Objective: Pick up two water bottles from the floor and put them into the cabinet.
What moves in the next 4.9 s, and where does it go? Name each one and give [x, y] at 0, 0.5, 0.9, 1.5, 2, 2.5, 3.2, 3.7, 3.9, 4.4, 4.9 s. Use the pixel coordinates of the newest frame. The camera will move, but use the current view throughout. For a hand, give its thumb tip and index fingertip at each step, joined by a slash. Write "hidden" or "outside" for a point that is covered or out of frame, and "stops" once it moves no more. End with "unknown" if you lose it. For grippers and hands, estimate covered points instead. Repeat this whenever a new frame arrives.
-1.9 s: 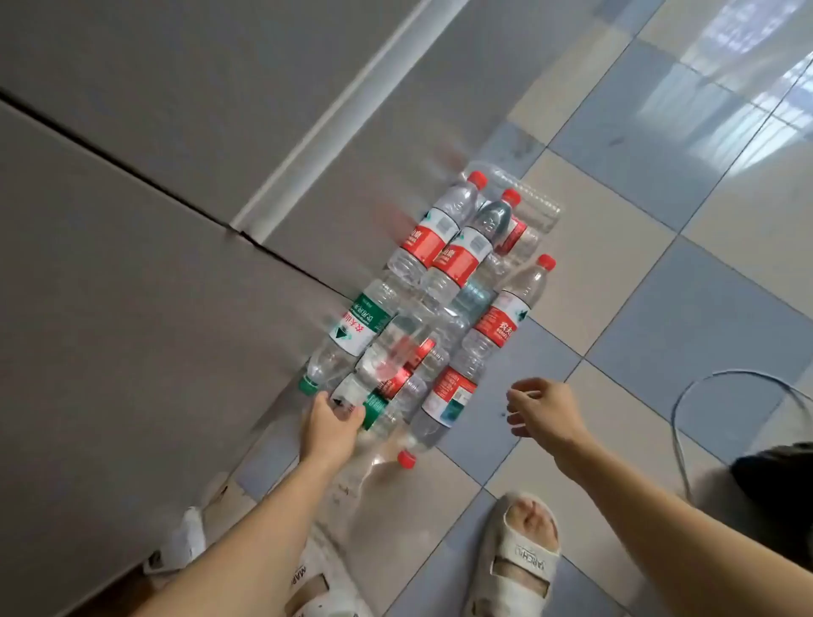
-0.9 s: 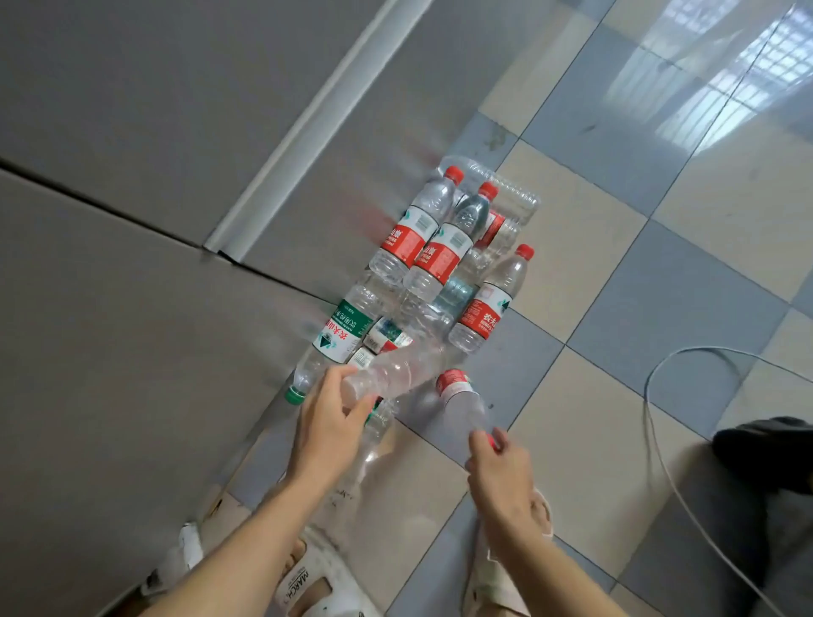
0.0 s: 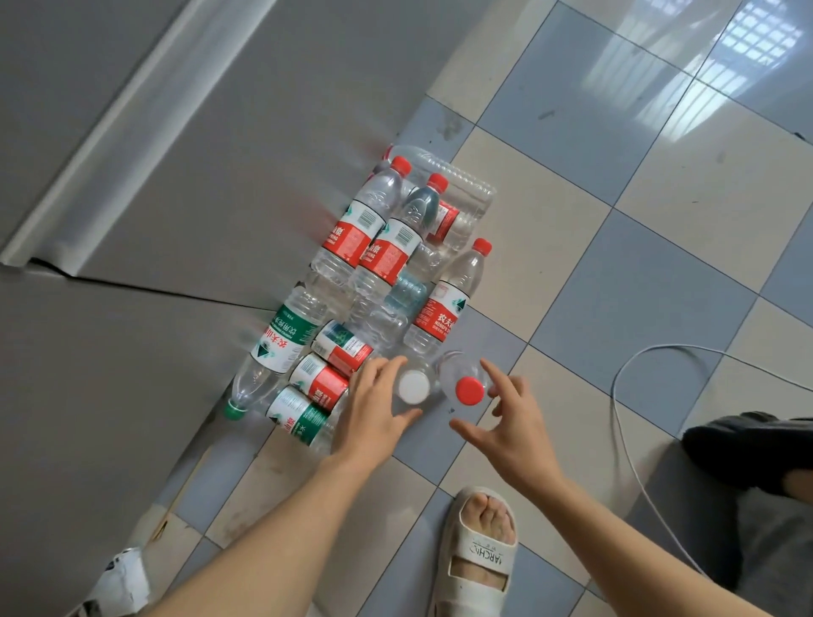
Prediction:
clear unlabeled bottle with white cap: [414, 382] [403, 371] [308, 280] hidden hidden hidden hidden hidden hidden hidden hidden
red-capped, red-label water bottle: [464, 379] [461, 366] [556, 235] hidden hidden hidden hidden hidden hidden hidden hidden
left hand: [420, 407]/[404, 353] [430, 391]/[414, 363] [377, 331]/[322, 250] unknown
right hand: [450, 421]/[476, 356] [445, 395]/[453, 346] [462, 331]/[494, 206] unknown

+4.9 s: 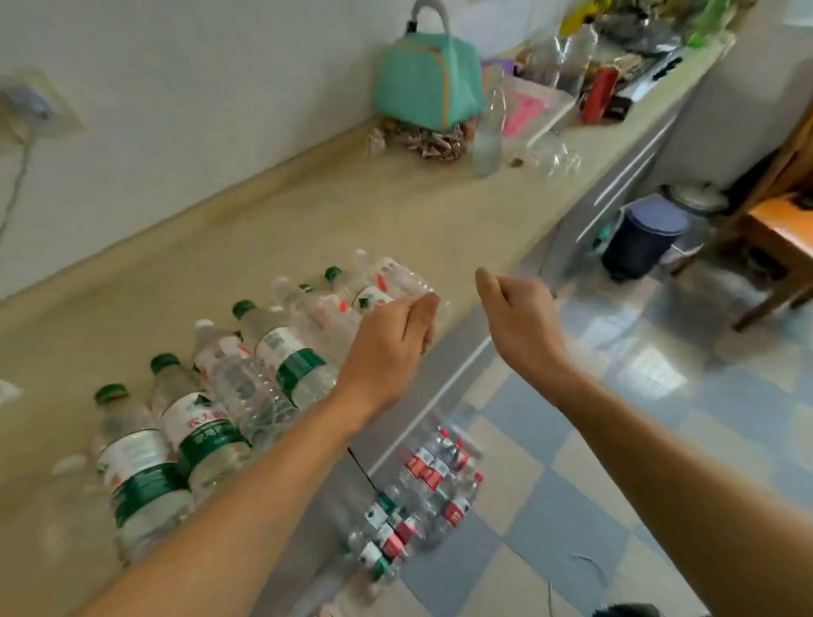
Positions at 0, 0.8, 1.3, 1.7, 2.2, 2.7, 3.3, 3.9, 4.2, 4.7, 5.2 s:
red-capped, red-label water bottle: [437, 472] [437, 472] [437, 472] [456, 465] [483, 480] [481, 484] [481, 483] [471, 456] [485, 408] [482, 254] hidden
red-capped, red-label water bottle: [457, 508] [457, 508] [457, 508] [465, 505] [508, 488] [508, 493] [509, 495] [511, 465] [529, 418] [578, 256] hidden
left hand: [432, 289]/[426, 341] [456, 486]/[450, 476] [450, 480]/[445, 456] [450, 481]/[452, 449] [486, 495]/[485, 466] [488, 500]/[479, 472] [485, 498]/[478, 475] [478, 478]/[470, 454] [492, 436]/[478, 405] [506, 303]/[470, 259] outside
right hand: [481, 269]/[503, 314] [496, 499]/[493, 503] [469, 488]/[479, 492] [468, 491]/[480, 491] [501, 487]/[519, 479] [499, 501]/[520, 492] [493, 501]/[502, 495] [491, 482]/[503, 469] [508, 442]/[523, 422] [528, 309]/[550, 267] outside

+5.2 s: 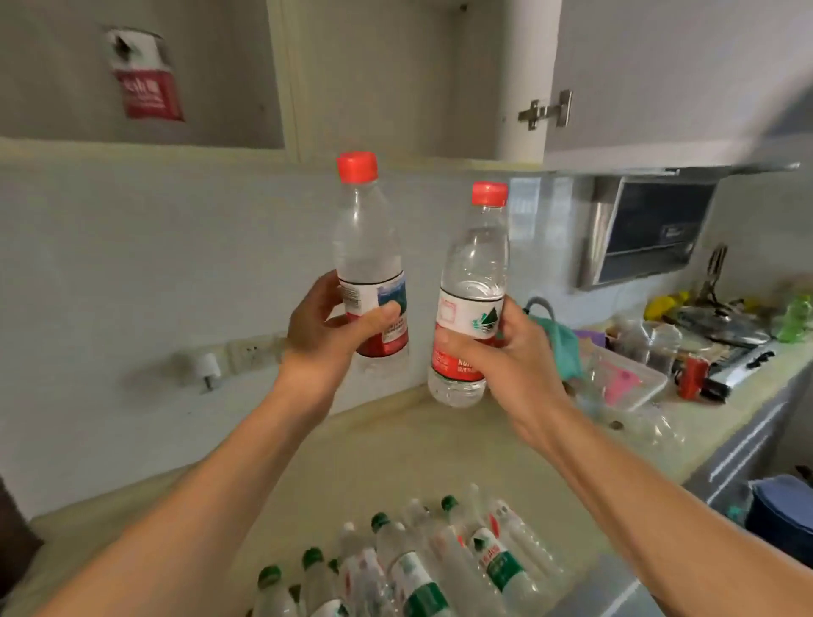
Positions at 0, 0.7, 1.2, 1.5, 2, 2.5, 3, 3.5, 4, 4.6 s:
red-capped, red-label water bottle: [371, 267] outside [26, 22] [68, 39] [81, 44] [22, 1] hidden hidden hidden hidden
red-capped, red-label water bottle: [469, 300] outside [163, 39] [175, 48] [177, 51] [155, 30] hidden hidden hidden hidden
left hand: [394, 311]/[366, 273] [22, 5]/outside [75, 56]/[60, 48] [114, 69]/[85, 63] [120, 77]/[80, 50] [139, 62]/[116, 39] [365, 390]/[377, 409] outside outside outside
right hand: [439, 339]/[459, 300] [110, 41]/[146, 11] [140, 64]/[186, 60] [160, 81]/[199, 73] [164, 95]/[205, 80] [230, 86]/[245, 94] [405, 385]/[424, 418] outside outside outside

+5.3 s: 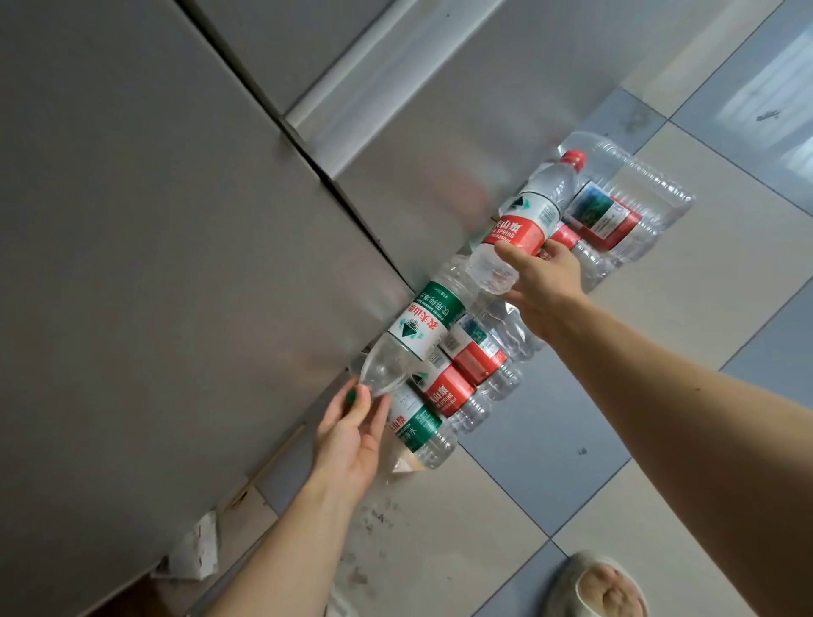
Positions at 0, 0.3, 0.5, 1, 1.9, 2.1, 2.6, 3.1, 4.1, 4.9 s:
green-capped, green-label water bottle: [417, 327] [456, 357] [525, 368] [605, 377] [571, 382] [568, 380] [736, 288] hidden hidden hidden
red-capped, red-label water bottle: [527, 221] [603, 221] [699, 242] [688, 356] [686, 386] [693, 399] hidden hidden hidden hidden
left hand: [371, 392]/[364, 380] [392, 388]/[381, 360] [486, 375]/[502, 339] [615, 379]/[632, 334] [598, 413]/[575, 363] [608, 412]/[566, 364] outside/[705, 246] unknown
right hand: [494, 244]/[521, 242] [554, 281]/[566, 257] [607, 328]/[630, 274] [621, 377]/[652, 352] [631, 407]/[655, 369] [630, 419]/[660, 379] unknown

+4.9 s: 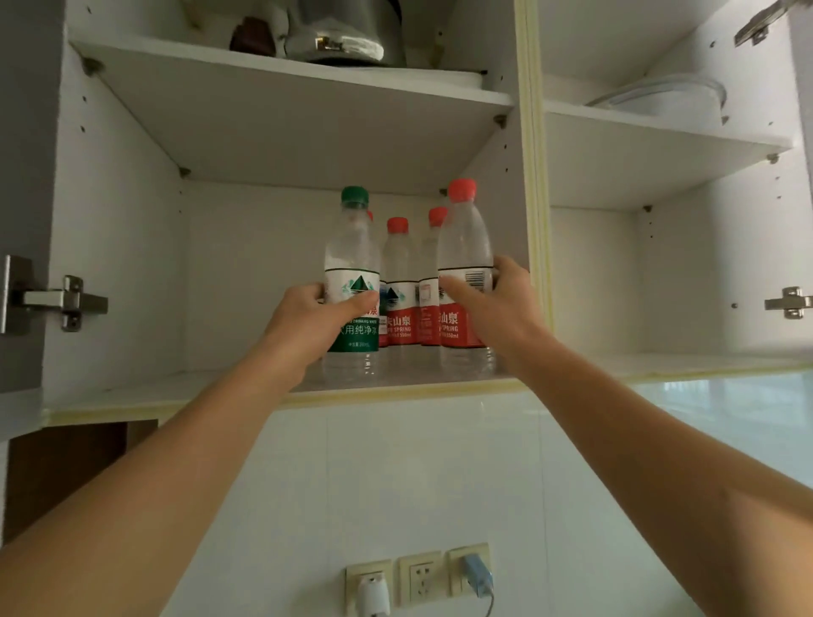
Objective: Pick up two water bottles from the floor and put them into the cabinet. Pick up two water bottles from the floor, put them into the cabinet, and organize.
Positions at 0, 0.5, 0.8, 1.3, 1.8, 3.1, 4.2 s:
green-capped, green-label water bottle: [352, 285] [381, 292] [396, 293] [396, 294] [445, 326] hidden hidden
red-capped, red-label water bottle: [465, 280] [455, 290] [454, 292] [457, 292] [514, 322] hidden hidden
left hand: [374, 290]/[361, 298] [406, 303]/[392, 304] [424, 303]/[400, 305] [416, 321]/[392, 320] [552, 419]/[532, 442] unknown
right hand: [443, 276]/[465, 265] [436, 314]/[461, 292] [436, 323]/[461, 298] [442, 327]/[467, 306] [633, 504]/[630, 534] unknown

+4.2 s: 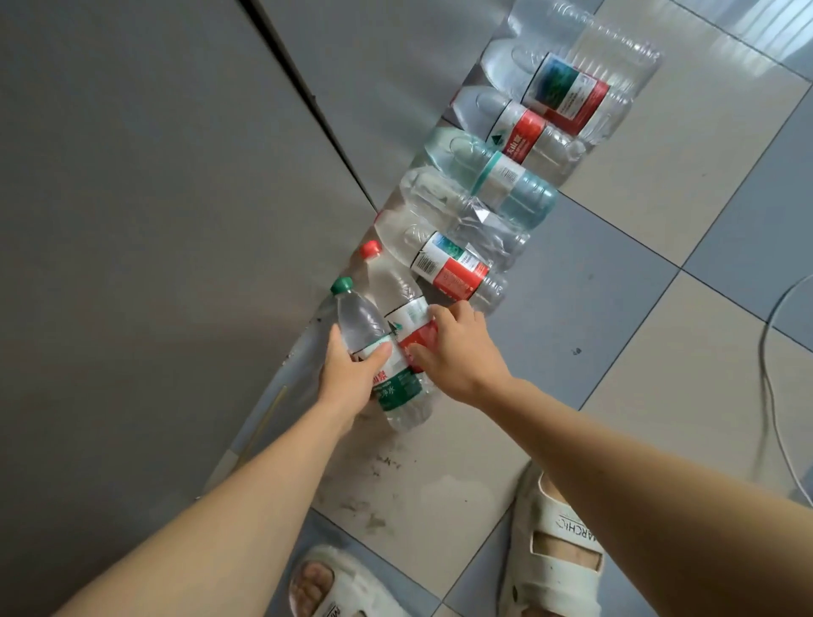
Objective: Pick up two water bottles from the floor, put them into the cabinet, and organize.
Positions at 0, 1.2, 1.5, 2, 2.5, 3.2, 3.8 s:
green-capped, green-label water bottle: [380, 359] [374, 331] [377, 340] [382, 337] [384, 339] hidden hidden
red-capped, red-label water bottle: [406, 315] [455, 311] [444, 328] [447, 320] [491, 292] hidden hidden
left hand: [389, 343]/[361, 326] [401, 344]/[371, 297] [411, 356]/[371, 314] [412, 367]/[375, 312] [428, 368]/[385, 324] unknown
right hand: [410, 341]/[426, 316] [432, 340]/[451, 279] [431, 357]/[434, 294] [437, 353]/[441, 284] [467, 344]/[484, 277] unknown

